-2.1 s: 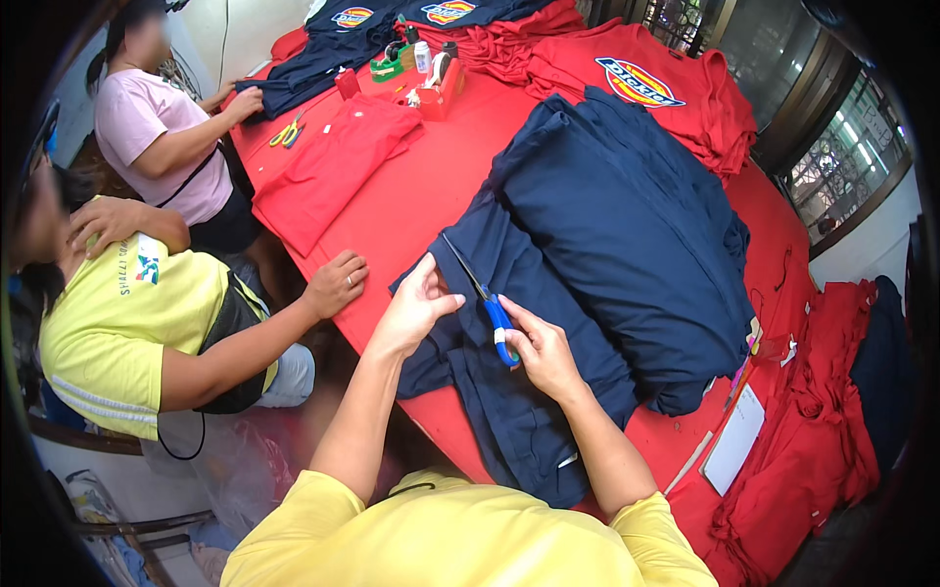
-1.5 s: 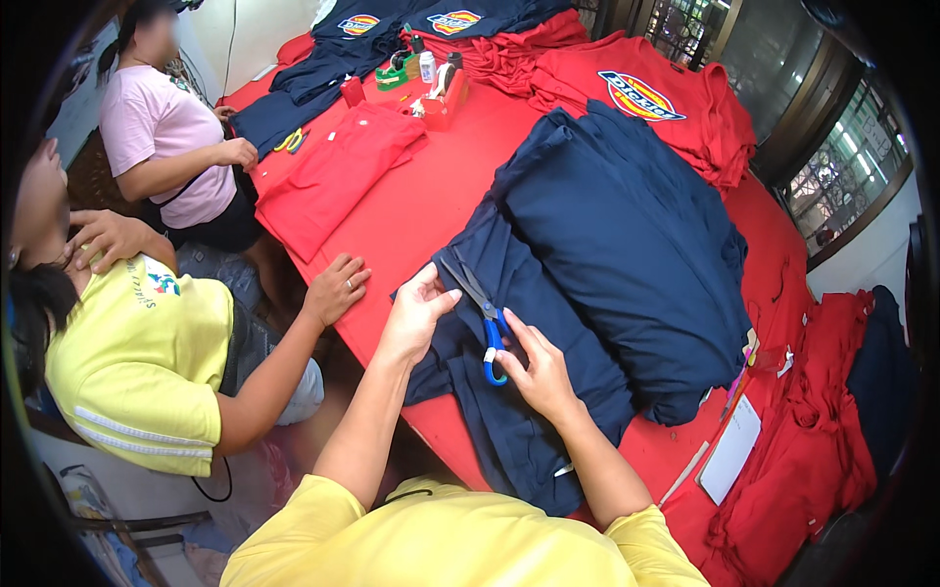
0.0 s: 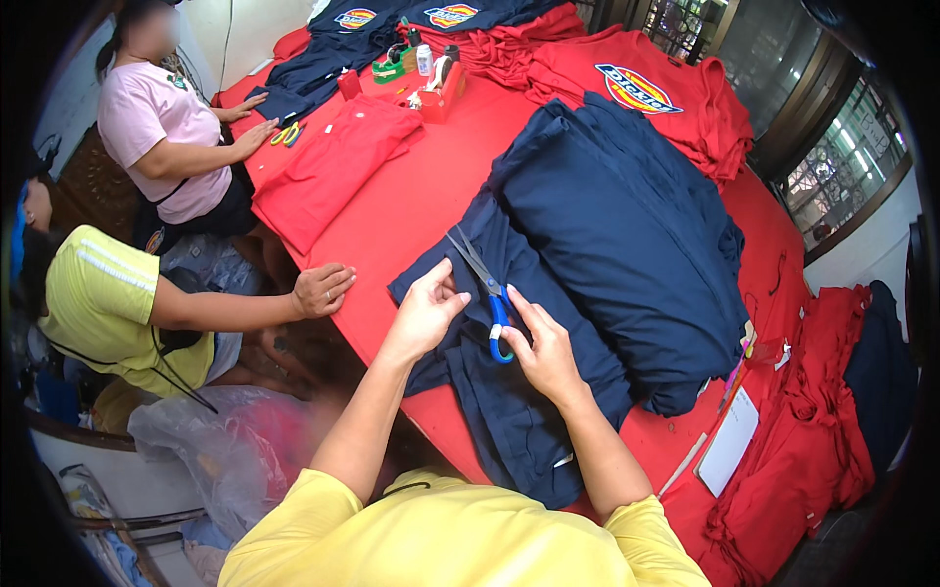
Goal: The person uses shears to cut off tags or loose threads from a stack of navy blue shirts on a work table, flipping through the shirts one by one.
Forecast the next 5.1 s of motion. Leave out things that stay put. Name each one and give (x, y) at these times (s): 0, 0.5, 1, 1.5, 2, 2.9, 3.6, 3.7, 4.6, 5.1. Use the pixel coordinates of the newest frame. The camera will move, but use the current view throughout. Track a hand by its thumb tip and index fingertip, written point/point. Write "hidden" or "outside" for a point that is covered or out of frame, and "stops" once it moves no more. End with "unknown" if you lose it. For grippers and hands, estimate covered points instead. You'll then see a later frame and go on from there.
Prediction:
blue-handled shears: (493, 293) (508, 289) (494, 308) (497, 414) (501, 456) (508, 462) (528, 476) (527, 476) (745, 322) (585, 415)
navy blue shirt: (521, 345) (523, 346) (519, 349) (504, 344) (526, 352) (505, 373) stops
dark thread scrap: hidden hidden hidden (401, 254) (401, 254) (354, 254) (361, 255) stops
left hand: (467, 300)/(460, 286) (473, 293)/(466, 283) (467, 291)/(468, 273) (360, 221)/(359, 227) (406, 339)/(398, 335) (358, 276)/(336, 254) (441, 415)/(451, 385) (441, 416)/(449, 393) (486, 429)/(469, 427) (507, 426)/(506, 432)
right hand: (505, 330)/(512, 288) (515, 328)/(515, 292) (508, 345)/(513, 301) (509, 458)/(515, 399) (528, 489)/(517, 448) (530, 496)/(519, 452) (556, 491)/(533, 468) (553, 495)/(532, 467) (732, 344)/(750, 323) (581, 447)/(594, 408)

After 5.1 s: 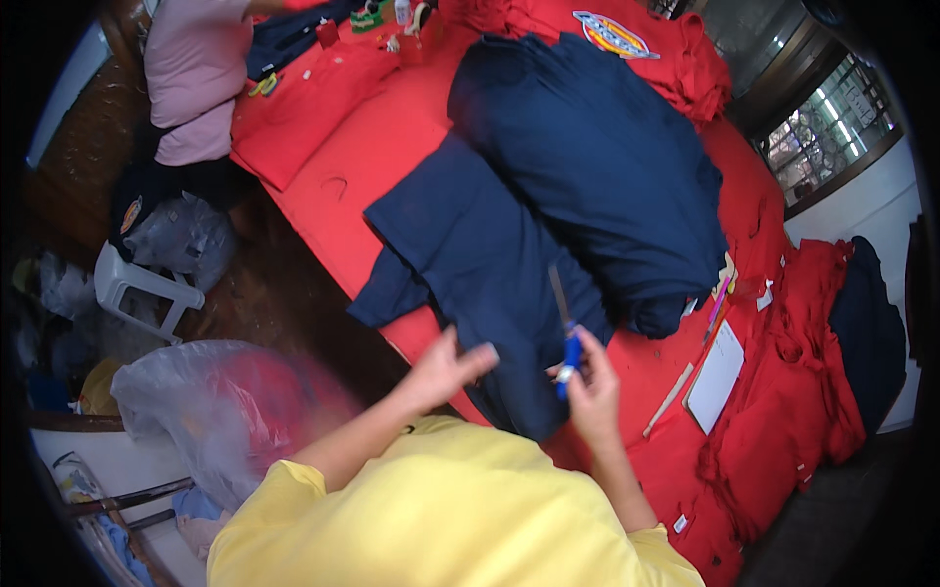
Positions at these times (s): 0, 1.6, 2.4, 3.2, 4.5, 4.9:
blue-handled shears: (570, 335) (559, 263) (521, 348) (521, 339) (519, 348) (514, 356)
navy blue shirt: (489, 279) (500, 260) (506, 276) (517, 276) stops
left hand: (491, 347)/(489, 356) (486, 248)/(473, 244) (485, 271)/(497, 266) (504, 295)/(510, 269) (505, 330)/(510, 282) (492, 321)/(502, 289)
right hand: (567, 370)/(578, 328) (552, 302)/(570, 263) (515, 393)/(538, 351) (521, 386)/(539, 343) (520, 393)/(530, 349) (513, 400)/(529, 352)

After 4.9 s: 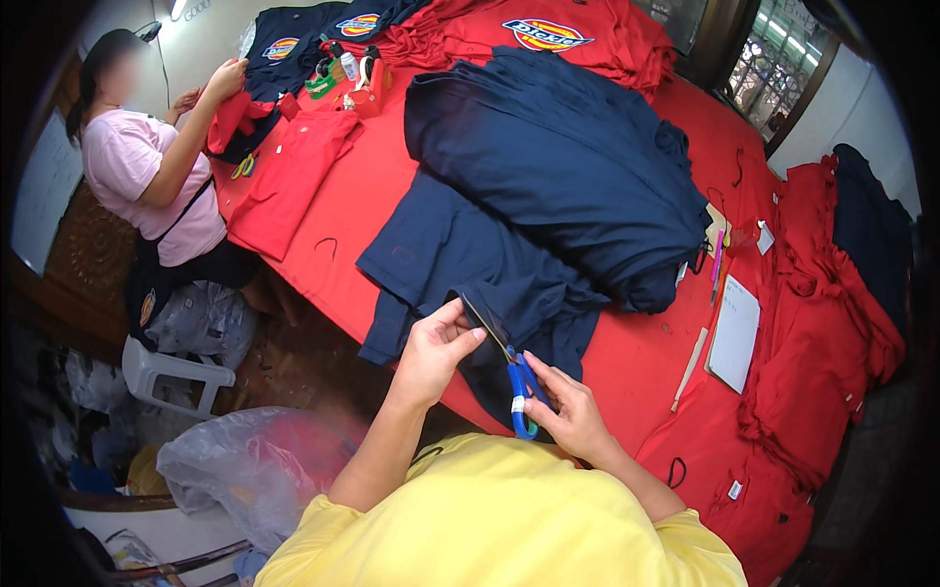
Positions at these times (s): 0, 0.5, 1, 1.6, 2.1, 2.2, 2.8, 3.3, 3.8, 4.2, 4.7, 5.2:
blue-handled shears: (514, 362) (522, 360) (523, 329) (522, 391) (523, 388) (520, 386) (511, 374) (502, 365) (495, 355) (494, 350) (486, 341) (482, 331)
left hand: (483, 334)/(487, 302) (470, 325)/(475, 300) (471, 341)/(482, 335) (478, 361)/(479, 333) (484, 358)/(480, 324) (487, 362)/(482, 325) (476, 345)/(479, 320) (466, 333)/(470, 310) (461, 327)/(463, 302) (453, 319)/(453, 291) (457, 319)/(456, 289) (447, 303)/(449, 276)
right hand: (522, 403)/(528, 356) (529, 404)/(531, 357) (516, 376)/(528, 327) (535, 435)/(544, 385) (537, 429)/(539, 387) (534, 425)/(536, 381) (528, 409)/(526, 368) (517, 401)/(518, 359) (511, 394)/(513, 352) (511, 387)/(507, 350) (502, 373)/(499, 338) (497, 365)/(493, 329)

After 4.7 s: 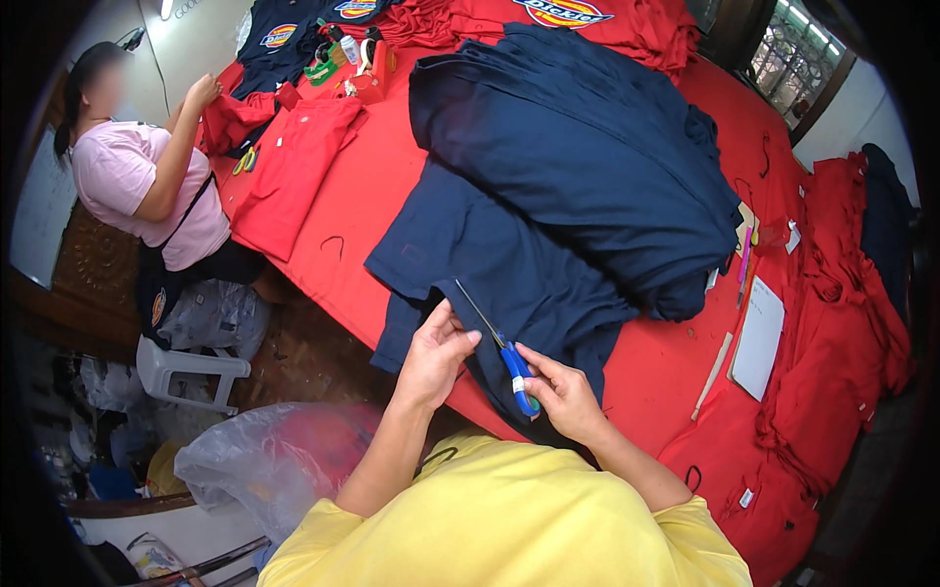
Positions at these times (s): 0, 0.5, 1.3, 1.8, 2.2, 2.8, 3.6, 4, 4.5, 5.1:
blue-handled shears: (505, 349) (501, 339) (487, 328) (485, 320) (479, 313) (470, 302) (483, 235) (491, 269) (469, 276) (471, 277)
left hand: (474, 329)/(473, 295) (463, 312)/(465, 282) (437, 285)/(439, 267) (444, 291)/(444, 269) (447, 297)/(446, 270) (420, 272)/(419, 247) (451, 282)/(441, 253) (371, 245)/(393, 235) (404, 260)/(407, 247) (411, 255)/(415, 246)
right hand: (522, 384)/(518, 346) (516, 375)/(513, 336) (502, 368)/(506, 322) (502, 360)/(503, 318) (500, 347)/(496, 310) (489, 335)/(482, 300) (480, 287)/(488, 237) (498, 313)/(498, 271) (493, 310)/(487, 265) (498, 303)/(484, 265)

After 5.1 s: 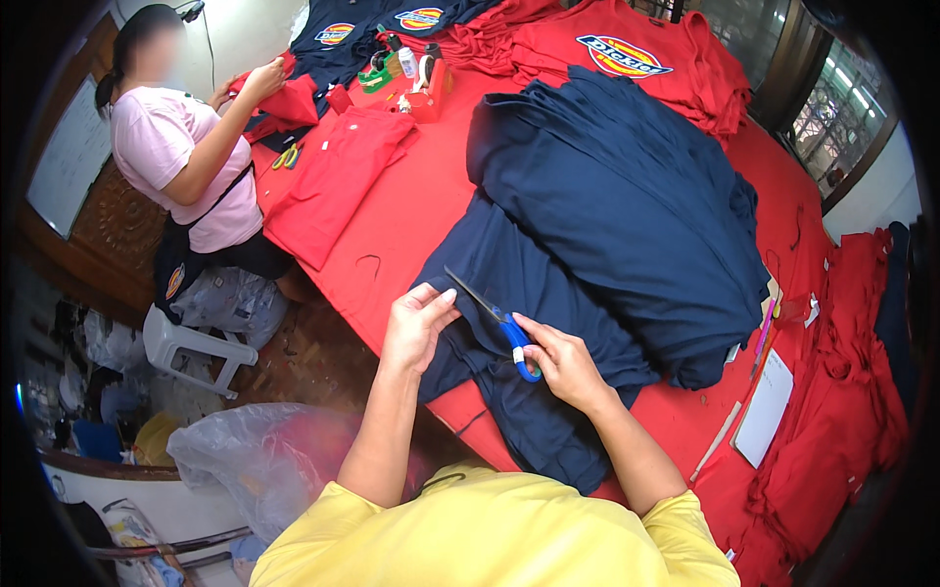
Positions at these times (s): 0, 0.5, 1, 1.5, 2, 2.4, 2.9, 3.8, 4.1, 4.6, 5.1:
blue-handled shears: (505, 321) (542, 421) (678, 354) (745, 262) (688, 216) (689, 243) (545, 460) (620, 448) (566, 485) stops
navy blue shirt: (533, 329) (529, 318) (524, 315) (636, 237) (632, 211) (637, 232) stops
navy blue shirt: hidden hidden (521, 346) (521, 346) (521, 346) (521, 346) (521, 346) (532, 370) (535, 385) (534, 395) (538, 397)
left hand: (450, 292)/(454, 283) (423, 275)/(416, 264) (385, 178)/(387, 175) (564, 162)/(530, 100) (633, 242)/(631, 235) (382, 380)/(368, 375) (501, 418)/(484, 421) (492, 372)/(521, 378) (493, 428)/(509, 414) (512, 448)/(518, 426) (525, 456)/(525, 427)
right hand: (527, 351)/(520, 312) (566, 457)/(554, 407) (687, 385)/(683, 334) (734, 296)/(751, 265) (690, 261)/(705, 215) (680, 287)/(697, 238) (551, 490)/(550, 454) (613, 488)/(628, 444) (575, 518)/(584, 479) stops

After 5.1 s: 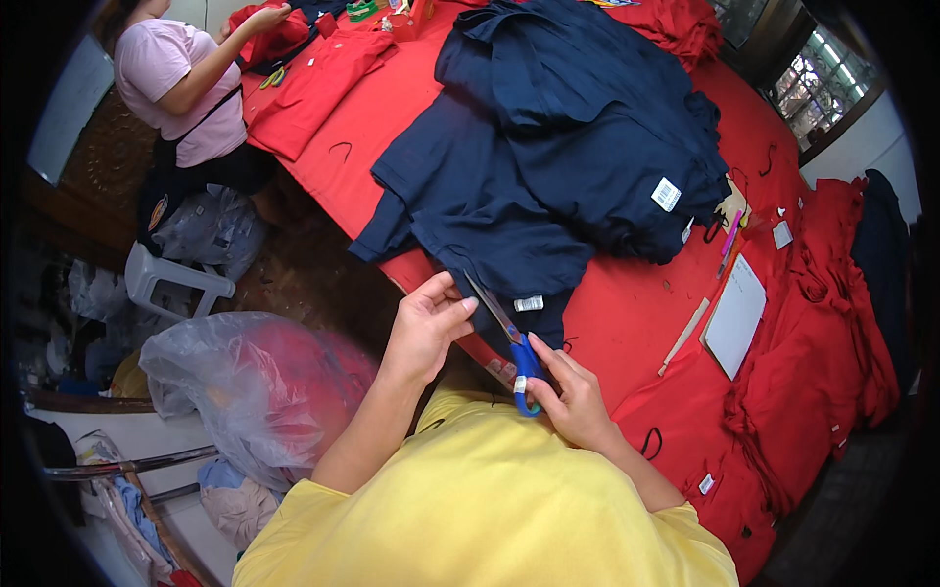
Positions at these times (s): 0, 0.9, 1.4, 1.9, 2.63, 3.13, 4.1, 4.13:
blue-handled shears: (517, 342) (518, 341) (516, 339) (513, 332) (486, 305) (478, 287) (465, 255) (462, 254)
navy blue shirt: (485, 232) (484, 228) (484, 227) (485, 222) (475, 209) (468, 202) (465, 191) (465, 191)
left hand: (473, 301)/(474, 273) (474, 302)/(474, 273) (474, 304)/(475, 269) (471, 291)/(476, 261) (456, 274)/(459, 238) (431, 251)/(440, 219) (428, 213)/(436, 189) (427, 213)/(434, 188)
right hand: (532, 381)/(533, 335) (530, 383)/(534, 336) (530, 380)/(532, 334) (529, 371)/(529, 329) (492, 349)/(502, 303) unknown

